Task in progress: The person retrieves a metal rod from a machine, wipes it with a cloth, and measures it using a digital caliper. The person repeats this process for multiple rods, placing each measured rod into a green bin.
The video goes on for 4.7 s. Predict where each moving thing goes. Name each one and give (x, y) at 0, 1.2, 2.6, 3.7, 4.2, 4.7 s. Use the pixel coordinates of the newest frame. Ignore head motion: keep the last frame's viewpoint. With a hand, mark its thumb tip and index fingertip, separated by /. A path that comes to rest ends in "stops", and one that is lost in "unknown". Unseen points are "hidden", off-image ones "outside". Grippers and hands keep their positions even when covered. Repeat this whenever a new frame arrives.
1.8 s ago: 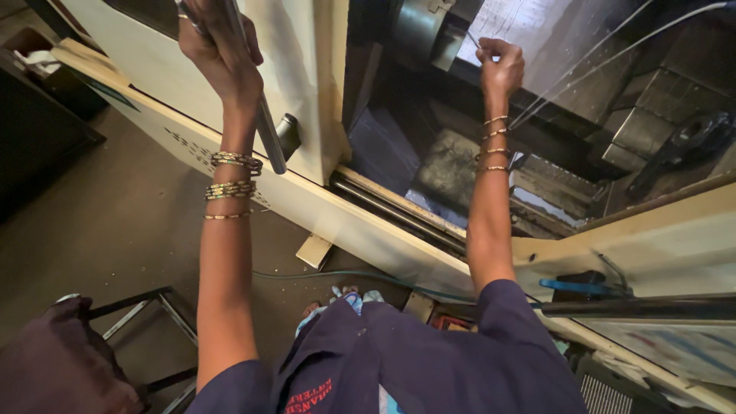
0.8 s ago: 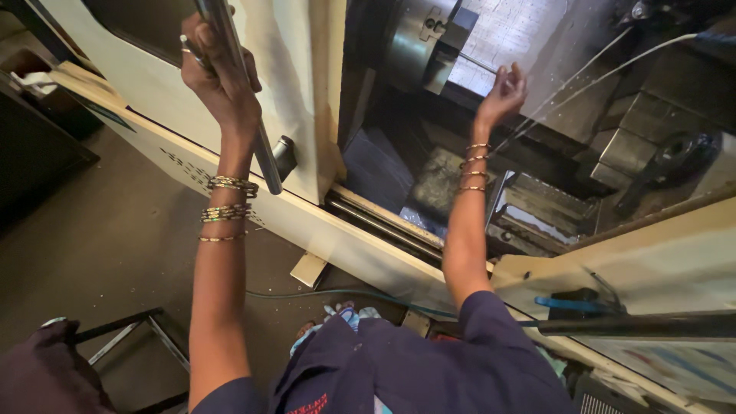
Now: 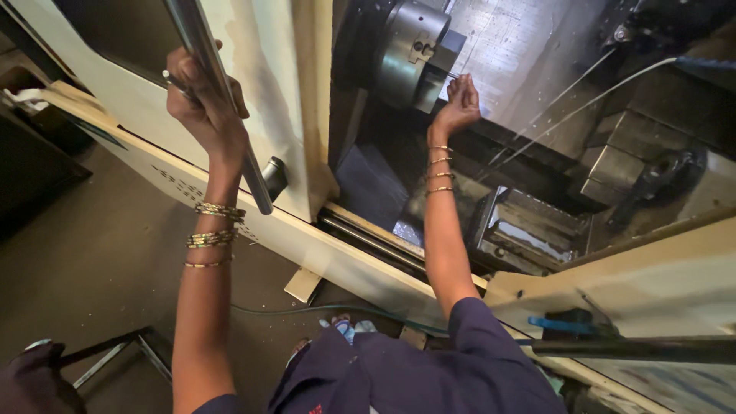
cream sliding machine door with window: (161, 98) (161, 98) (214, 139) (372, 166) (385, 175) (380, 159)
thin steel rod: (178, 85) (190, 84) hidden (454, 176) (522, 215) (511, 220)
mint green cloth: hidden outside outside (517, 407) stops
left hand: (186, 64)/(214, 51) (198, 64)/(227, 55) (245, 52)/(258, 75) (470, 174)/(487, 183) (543, 217)/(547, 222) (537, 215)/(546, 219)
right hand: (474, 58)/(479, 49) (440, 89)/(481, 48) (721, 341)/outside (481, 381)/(516, 368) (478, 391)/(513, 376) (515, 394)/(536, 387)

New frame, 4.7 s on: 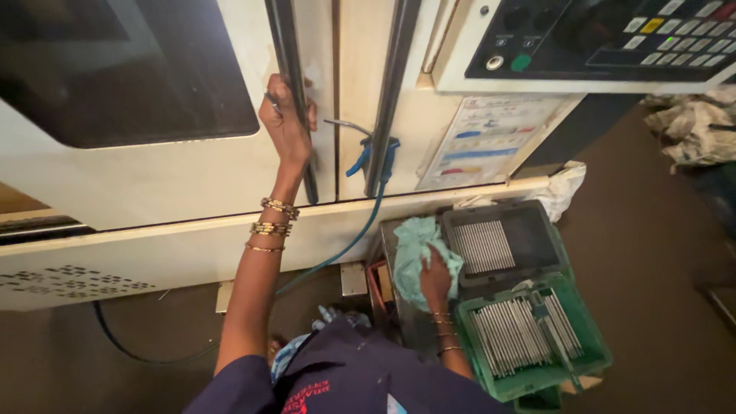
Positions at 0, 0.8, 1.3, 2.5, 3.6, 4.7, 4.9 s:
thin steel rod: (273, 103) (338, 257) (332, 257) (332, 276) (371, 267) (367, 256) (369, 247)
mint green cloth: (423, 260) (321, 269) (328, 322) (407, 260) (407, 260) (407, 260) (406, 267)
green digital caliper: (549, 328) (549, 328) (549, 328) (550, 328) (404, 286) (377, 264) (376, 258)
left hand: (278, 85)/(305, 90) (346, 256)/(353, 228) (331, 259)/(348, 260) (338, 255)/(350, 261) (390, 266)/(389, 268) (378, 256)/(381, 254) (380, 249)/(383, 247)
right hand: (418, 248)/(429, 233) (345, 284)/(351, 253) (341, 285)/(349, 269) (525, 293)/(564, 305) (406, 288)/(426, 272) (398, 257)/(409, 242) (413, 250)/(424, 238)

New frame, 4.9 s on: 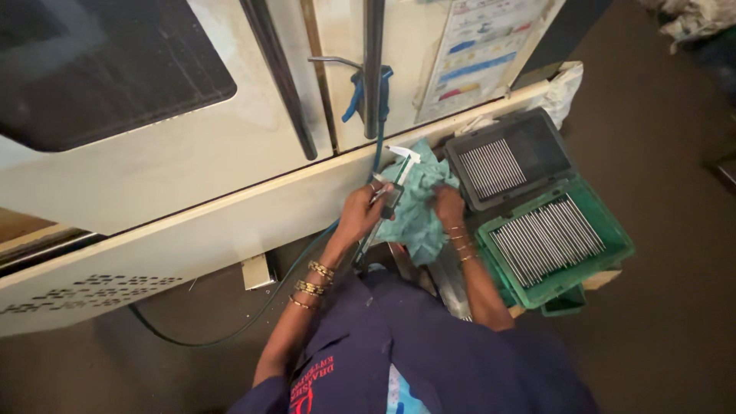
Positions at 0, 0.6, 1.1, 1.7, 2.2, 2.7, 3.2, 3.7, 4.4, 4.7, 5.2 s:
thin steel rod: (378, 193) (415, 174) (409, 193) (418, 201) (416, 187) (419, 190) (387, 197) (372, 206) (363, 201) stops
mint green cloth: (419, 205) (460, 157) (443, 174) (447, 176) (471, 163) (487, 170) (445, 191) (436, 188) (412, 192) (408, 188) (434, 188)
green digital caliper: (390, 199) (424, 163) (427, 182) (428, 186) (430, 192) (433, 186) (406, 186) (397, 190) (381, 182) (376, 179) (383, 193)
left hand: (390, 193)/(392, 190) (430, 174)/(432, 163) (444, 187)/(432, 179) (439, 197)/(435, 184) (440, 188)/(443, 185) (440, 191)/(437, 183) (424, 191)/(416, 183) (406, 194)/(397, 187) (393, 184)/(382, 181) (386, 178)/(374, 180) (399, 196)/(388, 188)
right hand: (421, 188)/(430, 173) (486, 148)/(486, 132) (459, 149)/(469, 151) (459, 134)/(475, 155) (499, 117)/(487, 130) (506, 107)/(501, 126) (440, 156)/(437, 156) (440, 140)/(444, 127) (425, 163)/(436, 145) (434, 173)/(430, 171) (471, 157)/(473, 149)

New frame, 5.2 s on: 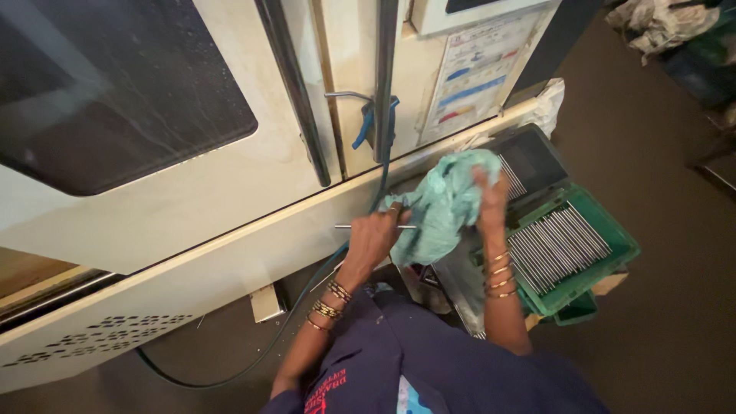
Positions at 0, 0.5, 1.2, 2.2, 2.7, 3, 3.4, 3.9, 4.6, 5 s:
thin steel rod: (375, 227) (371, 221) (372, 216) (372, 217) (377, 211) (398, 207) (387, 219) (404, 246) (402, 246) (373, 232)
mint green cloth: (443, 205) (426, 220) (434, 224) (426, 219) (440, 223) (452, 200) (397, 230) (393, 224) (391, 220) (440, 215)
green digital caliper: (393, 214) (397, 208) (386, 226) (394, 208) (399, 222) (404, 241) (406, 235) (424, 262) (428, 254) (402, 221)
left hand: (408, 215)/(397, 209) (397, 219)/(396, 217) (387, 219)/(381, 226) (396, 203)/(390, 198) (401, 210)/(393, 225) (407, 228)/(408, 245) (411, 218)/(412, 239) (426, 257)/(429, 260) (428, 256)/(425, 251) (406, 223)/(401, 219)
right hand: (473, 174)/(475, 166) (443, 186)/(442, 177) (439, 194)/(444, 182) (437, 190)/(446, 178) (459, 191)/(464, 180) (477, 171)/(473, 165) (426, 241)/(422, 229) (416, 209)/(413, 201) (420, 203)/(416, 204) (493, 182)/(470, 173)

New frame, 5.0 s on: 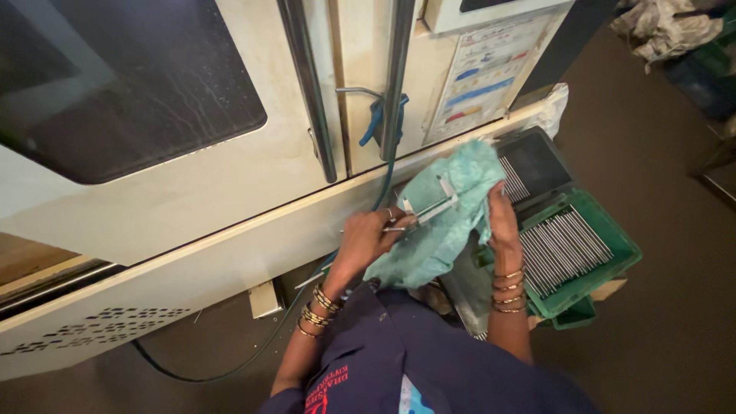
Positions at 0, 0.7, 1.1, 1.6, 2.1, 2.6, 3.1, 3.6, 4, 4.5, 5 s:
thin steel rod: (377, 230) (377, 239) (378, 241) (385, 231) (395, 238) (378, 227) (357, 216) (368, 221) stops
mint green cloth: (443, 215) (423, 236) (414, 234) (450, 203) (481, 185) (448, 200) (471, 202) (424, 232) (419, 235) stops
green digital caliper: (407, 220) (403, 227) (400, 221) (409, 225) (417, 228) (397, 214) (383, 197) (355, 237) (369, 219) (373, 215) (390, 200)
left hand: (411, 222)/(406, 217) (415, 231)/(398, 233) (414, 236)/(397, 238) (411, 221)/(406, 223) (434, 235)/(416, 233) (413, 213)/(396, 214) (390, 198)/(371, 208) (401, 210)/(392, 197) (391, 208)/(387, 191) (393, 205)/(388, 192) (401, 208)/(386, 193)
right hand: (497, 184)/(474, 175) (429, 198)/(444, 206) (428, 213)/(438, 195) (493, 177)/(487, 169) (533, 163)/(518, 147) (488, 171)/(484, 159) (574, 188)/(553, 159) (425, 229)/(429, 200) (415, 220)/(422, 194) (413, 218)/(425, 196) (424, 224)/(421, 201)

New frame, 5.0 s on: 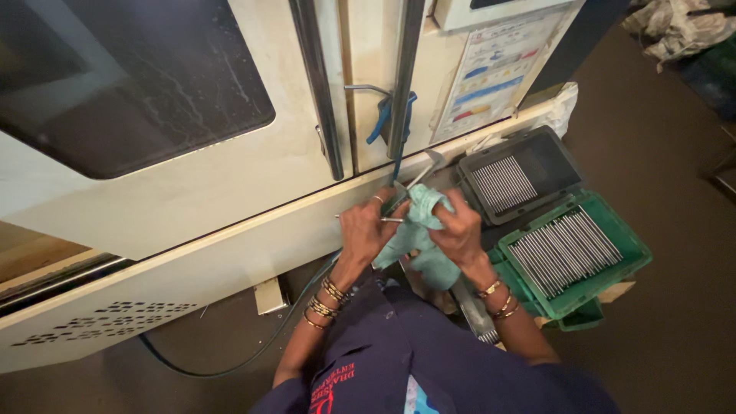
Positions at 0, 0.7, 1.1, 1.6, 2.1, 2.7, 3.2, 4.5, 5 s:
thin steel rod: (370, 219) (373, 220) (364, 220) (378, 212) (369, 215) (393, 215) (336, 194) (342, 225) (342, 212)
mint green cloth: (421, 235) (421, 233) (430, 226) (456, 225) (429, 220) (421, 241) stops
green digital caliper: (397, 198) (396, 209) (393, 202) (388, 193) (385, 201) (407, 193) (413, 193) (393, 210) (409, 184)
left hand: (407, 206)/(392, 191) (405, 215)/(400, 194) (401, 206)/(387, 195) (399, 196)/(381, 193) (386, 202)/(385, 206) (397, 195)/(400, 184) (342, 185)/(366, 193) (356, 206)/(356, 222) (347, 220)/(360, 208)
right hand: (430, 222)/(428, 200) (416, 213)/(420, 196) (433, 197)/(440, 183) (510, 183)/(511, 179) (434, 196)/(433, 186) (414, 194)/(395, 195) (409, 209)/(405, 177) (396, 235)/(400, 191) (406, 204)/(417, 172)

